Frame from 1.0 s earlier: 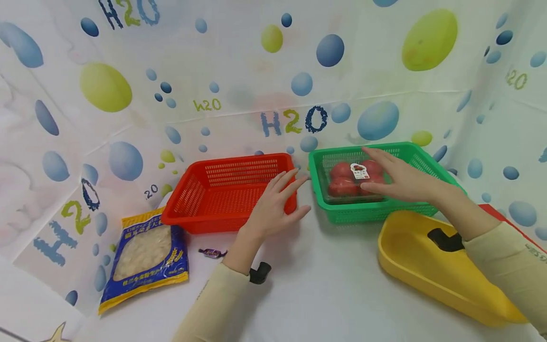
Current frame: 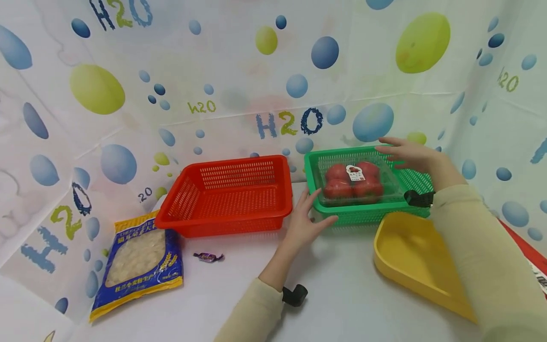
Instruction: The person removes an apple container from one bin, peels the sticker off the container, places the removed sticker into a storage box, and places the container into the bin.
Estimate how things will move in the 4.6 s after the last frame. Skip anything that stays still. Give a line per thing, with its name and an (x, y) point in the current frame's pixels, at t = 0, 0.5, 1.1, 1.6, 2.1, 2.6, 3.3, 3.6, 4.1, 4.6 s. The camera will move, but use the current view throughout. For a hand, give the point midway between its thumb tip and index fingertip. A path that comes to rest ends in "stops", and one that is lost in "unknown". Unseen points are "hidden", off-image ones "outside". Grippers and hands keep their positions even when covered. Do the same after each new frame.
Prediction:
clear plastic container of red fruit: (354, 181) (354, 181) (354, 181) (357, 176) (364, 169) (365, 162) (318, 202) (311, 220) (307, 248) (305, 255)
white label sticker with red picture: (355, 173) (355, 173) (355, 173) (353, 169) (362, 158) (363, 151) (316, 194) (309, 212) (305, 240) (304, 245)
left hand: (321, 200) (321, 202) (321, 204) (320, 203) (320, 202) (314, 207) (260, 212) (253, 224) (246, 241) (248, 246)
right hand: (371, 145) (375, 153) (376, 172) (374, 162) (386, 150) (394, 148) (354, 182) (348, 195) (347, 220) (346, 228)

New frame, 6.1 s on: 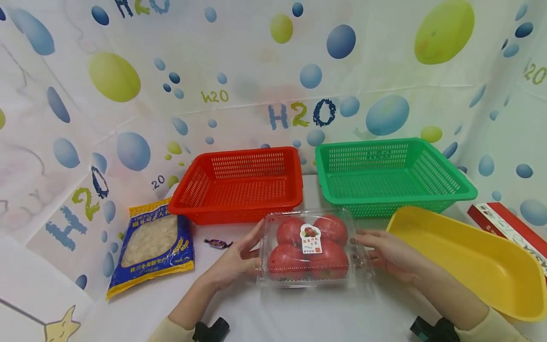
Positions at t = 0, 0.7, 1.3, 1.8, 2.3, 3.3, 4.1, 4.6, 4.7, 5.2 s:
white label sticker with red picture: (311, 239) (310, 239) (310, 239) (310, 239) (311, 239) (342, 216) (407, 233) (404, 241) stops
left hand: (258, 239) (256, 231) (274, 234) stops
right hand: (350, 237) (355, 216) (317, 209) (300, 226) (300, 231) (338, 206) (404, 225) (402, 231) (404, 230) (393, 214)

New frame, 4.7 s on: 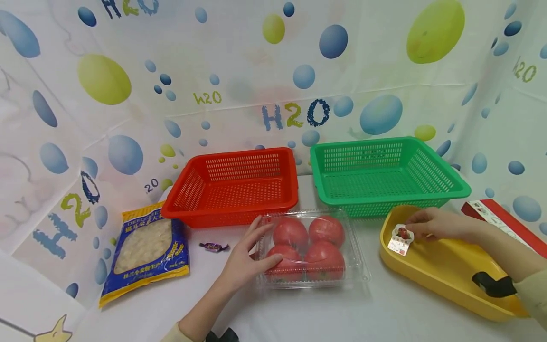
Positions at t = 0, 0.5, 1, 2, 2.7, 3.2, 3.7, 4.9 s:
clear plastic container of red fruit: (309, 249) (309, 248) (307, 249) (307, 249) (311, 250) (315, 251) (311, 238) (293, 193)
left hand: (271, 238) (266, 236) (257, 237) (255, 246) (257, 243) (259, 243) (251, 234) (222, 215)
right hand: (400, 229) (388, 213) (351, 219) (338, 233) (346, 234) (351, 235) (356, 219) (330, 178)

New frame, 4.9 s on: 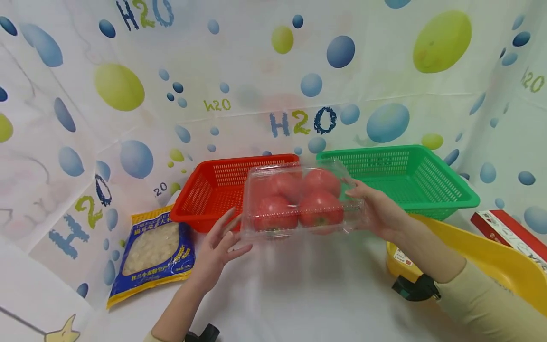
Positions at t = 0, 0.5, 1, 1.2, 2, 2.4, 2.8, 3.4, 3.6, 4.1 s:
clear plastic container of red fruit: (299, 199) (268, 172) (248, 161) (244, 158) (238, 179) (238, 185) (234, 188) stops
left hand: (229, 219) (202, 224) (194, 219) (195, 219) (200, 217) stops
right hand: (336, 184) (297, 154) (273, 141) (269, 142) (252, 161) (253, 173) (250, 180) (250, 173) (257, 164) (273, 152)

